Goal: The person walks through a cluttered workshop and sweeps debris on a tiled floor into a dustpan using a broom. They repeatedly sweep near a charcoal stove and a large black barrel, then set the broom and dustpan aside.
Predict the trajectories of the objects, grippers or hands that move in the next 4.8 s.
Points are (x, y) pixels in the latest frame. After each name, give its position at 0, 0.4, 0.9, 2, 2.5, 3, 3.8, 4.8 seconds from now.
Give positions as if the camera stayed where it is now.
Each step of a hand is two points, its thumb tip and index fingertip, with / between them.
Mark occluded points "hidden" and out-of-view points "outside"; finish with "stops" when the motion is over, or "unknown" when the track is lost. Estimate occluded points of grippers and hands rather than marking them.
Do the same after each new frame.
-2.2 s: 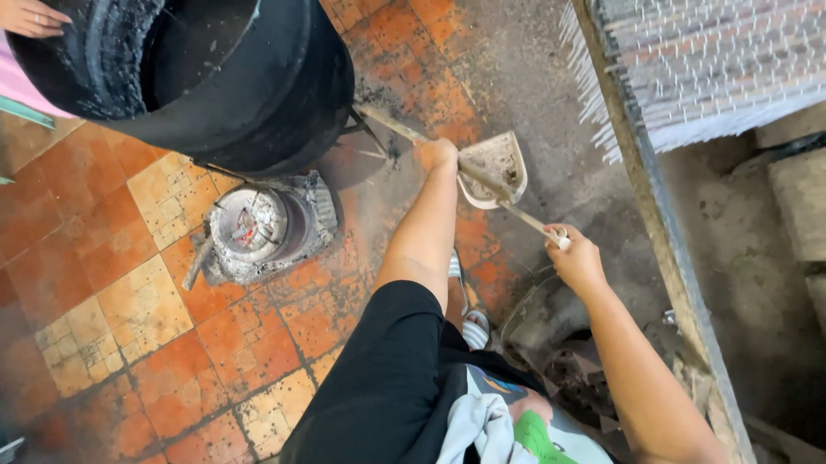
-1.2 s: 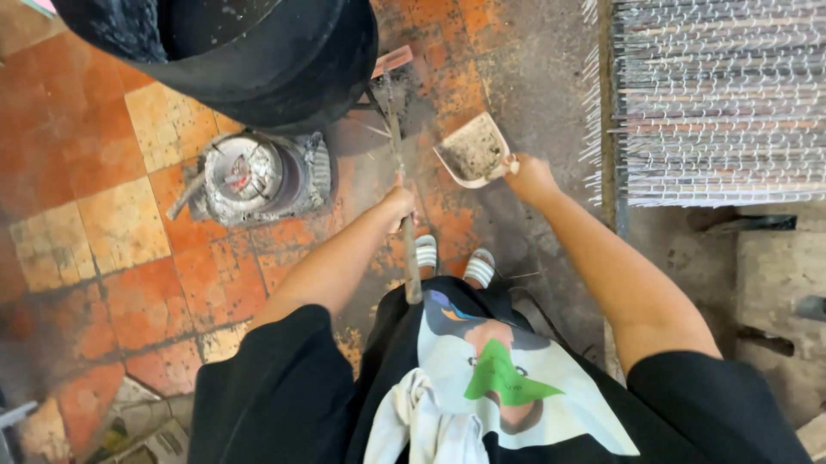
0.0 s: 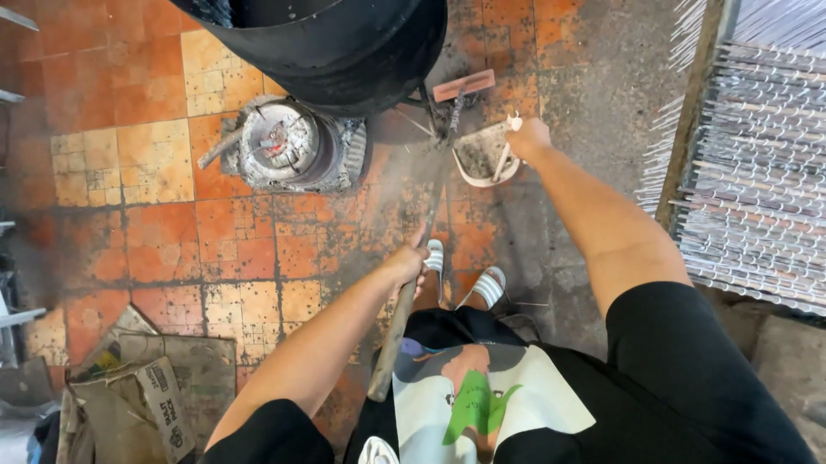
long-handled broom with orange head: (432, 206) (421, 225) (424, 178) (416, 213) (401, 266) (421, 184) (401, 217) (325, 284)
white long-handled dustpan: (489, 157) (486, 159) (480, 157) (478, 164) (479, 169) (478, 160) (476, 167) (445, 204)
left hand: (425, 255)/(422, 230) (394, 279)/(400, 253) (423, 222)/(425, 200) (410, 258)/(413, 233) (373, 331)/(383, 297) (421, 234)/(416, 231) (387, 273)/(391, 245) (280, 356)/(291, 321)
right hand: (505, 137)/(517, 130) (508, 128)/(519, 116) (511, 127)/(522, 109) (508, 133)/(508, 135) (509, 130)/(513, 122) (511, 134)/(513, 128) (505, 142)/(511, 130) (431, 314)/(432, 308)

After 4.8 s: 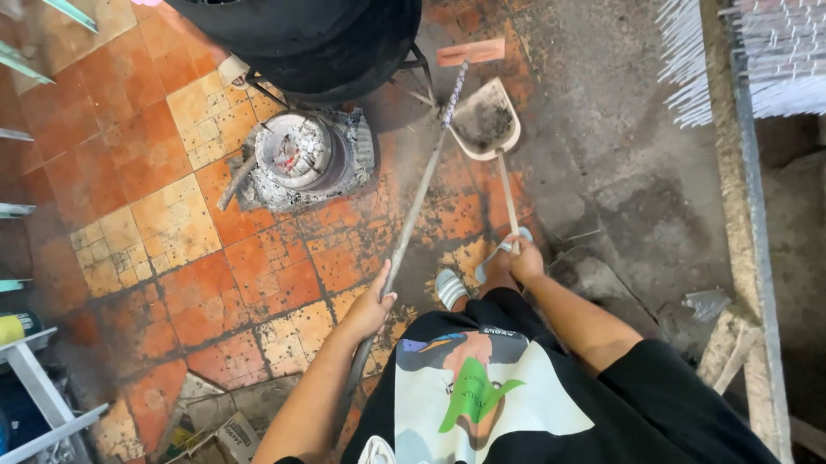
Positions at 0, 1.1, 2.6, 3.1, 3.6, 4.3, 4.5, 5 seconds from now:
long-handled broom with orange head: (413, 213) (428, 214) (505, 41) (513, 44) (518, 24) (527, 65) (528, 39) (537, 47)
white long-handled dustpan: (488, 129) (503, 133) (567, 80) (535, 87) (523, 91) (541, 91) (555, 77) (552, 80)
left hand: (392, 299)/(389, 265) (414, 294)/(405, 269) (547, 55)/(561, 60) (569, 49)/(575, 48) (562, 34)/(570, 43) (575, 76)/(571, 63) (570, 57)/(572, 40) (592, 59)/(598, 43)
right hand: (510, 245)/(508, 240) (526, 239)/(527, 235) (584, 138)/(584, 138) (607, 135)/(598, 131) (596, 141)/(594, 135) (583, 120)/(586, 111) (584, 111)/(583, 108) (594, 72)/(601, 89)

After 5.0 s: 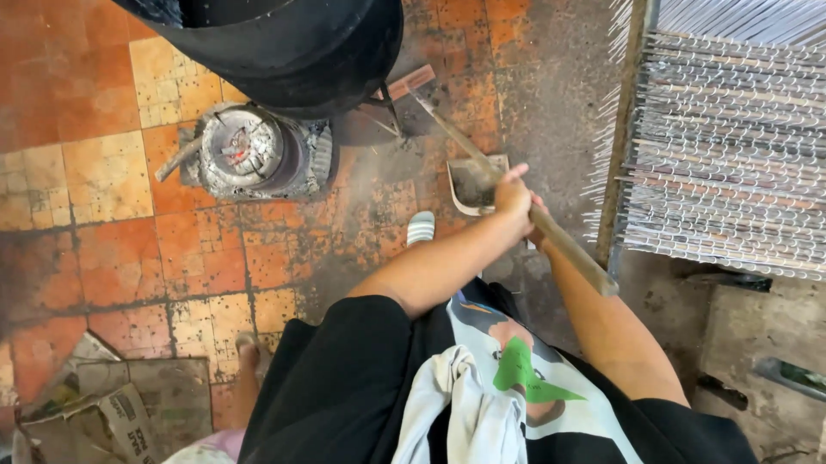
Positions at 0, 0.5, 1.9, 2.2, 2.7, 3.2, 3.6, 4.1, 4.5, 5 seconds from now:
long-handled broom with orange head: (472, 152) (432, 150) (343, 227) (329, 273) (331, 240) (313, 249) (309, 273) (235, 277) (182, 289) (172, 201)
white long-handled dustpan: (476, 188) (478, 187) (444, 191) (436, 197) (430, 201) (432, 203) (431, 207) (444, 204) (449, 205) (433, 175)
left hand: (515, 180)/(525, 167) (439, 180)/(442, 161) (315, 275)/(316, 258) (280, 334)/(289, 312) (299, 283)/(308, 262) (271, 298)/(280, 275) (259, 327)/(270, 305) (152, 346)/(167, 322) (101, 330)/(118, 311) (116, 213)/(132, 210)
right hand: (508, 198)/(518, 207) (512, 205)/(511, 200) (478, 163)/(487, 165) (465, 166)/(469, 176) (464, 180)/(471, 187) (481, 182)/(484, 188) (464, 195)/(475, 193) (504, 205)/(517, 196) (498, 188)/(508, 182) (497, 151)/(498, 141)

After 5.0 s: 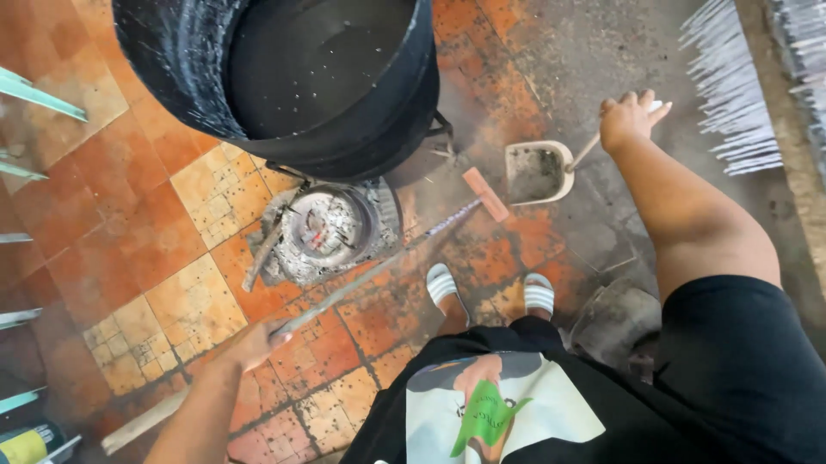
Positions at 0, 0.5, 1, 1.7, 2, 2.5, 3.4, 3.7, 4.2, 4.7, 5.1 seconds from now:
long-handled broom with orange head: (329, 302) (302, 287) (348, 239) (363, 228) (350, 235) (359, 244) (408, 241) (426, 251) (449, 255) (464, 264) (475, 268)
white long-handled dustpan: (543, 173) (536, 160) (545, 150) (556, 147) (551, 149) (553, 150) (567, 153) (578, 161) (546, 177) (550, 196) (565, 195)
left hand: (292, 334)/(298, 325) (257, 319)/(262, 307) (302, 262)/(306, 250) (316, 250)/(318, 238) (296, 271)/(298, 258) (315, 281)/(316, 265) (359, 297)/(354, 285) (374, 323)/(367, 311) (409, 343)/(403, 332) (425, 349)/(420, 336) (450, 347)/(443, 334)
right hand: (612, 121)/(605, 111) (632, 115)/(609, 111) (626, 109)/(607, 104) (630, 110)/(610, 105) (628, 116)/(607, 108) (630, 112)/(606, 105) (642, 113)/(621, 98) (652, 117)/(636, 116) (678, 268)/(681, 262) (621, 323)/(624, 312) (622, 292)/(619, 289)

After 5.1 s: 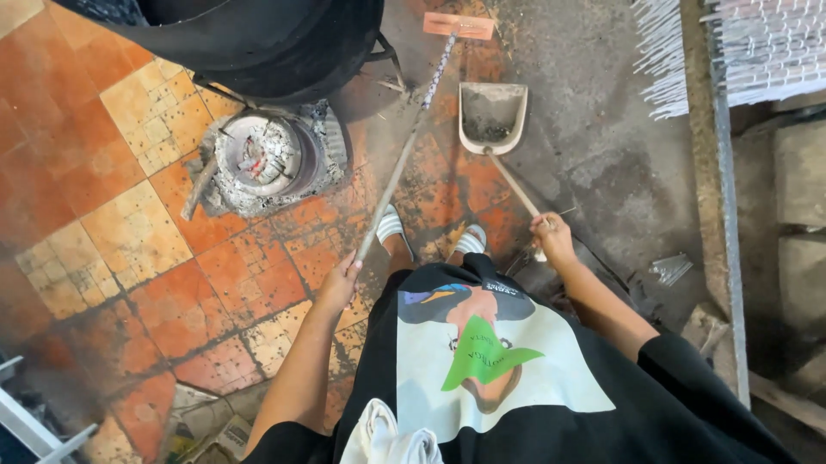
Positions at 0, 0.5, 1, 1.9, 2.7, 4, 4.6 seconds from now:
long-handled broom with orange head: (391, 189) (417, 146) (331, 205) (427, 237) (274, 317) (347, 302) (403, 308)
white long-handled dustpan: (492, 125) (512, 140) (530, 205) (413, 334) (347, 439) (402, 378) (425, 359)
left hand: (358, 264)/(356, 253) (397, 193)/(394, 179) (241, 278)/(246, 259) (375, 232)/(389, 223) (154, 330)/(177, 313) (254, 298)/(278, 288) (336, 293)/(356, 283)
right hand: (535, 225)/(533, 222) (563, 258)/(561, 253) (525, 320)/(524, 311) (357, 425)/(363, 419) outside (336, 451)/(343, 449) (354, 427)/(359, 425)

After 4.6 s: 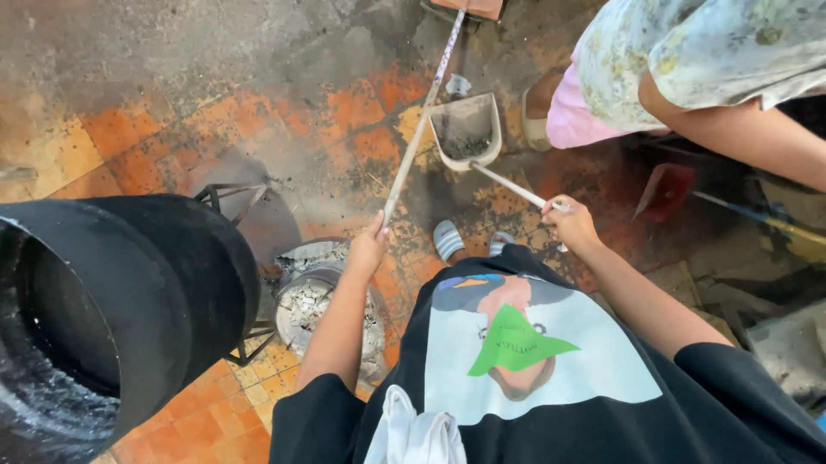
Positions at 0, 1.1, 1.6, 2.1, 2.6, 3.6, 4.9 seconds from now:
long-handled broom with orange head: (407, 161) (350, 122) (341, 26) outside (406, 128) (440, 264) (615, 195)
white long-handled dustpan: (467, 138) (417, 66) (445, 32) (505, 43) (600, 41) (626, 157) (704, 197)
left hand: (386, 230)/(383, 211) (355, 210)/(349, 201) (336, 73)/(332, 67) (342, 22)/(336, 12) (401, 219)/(390, 207) (401, 368)/(397, 349) (578, 276)/(572, 256)
right hand: (543, 217)/(542, 212) (530, 100)/(525, 94) (558, 115)/(553, 113) (607, 146)/(598, 142) (701, 131)/(692, 124) (709, 247)/(715, 239) (768, 280)/(759, 274)

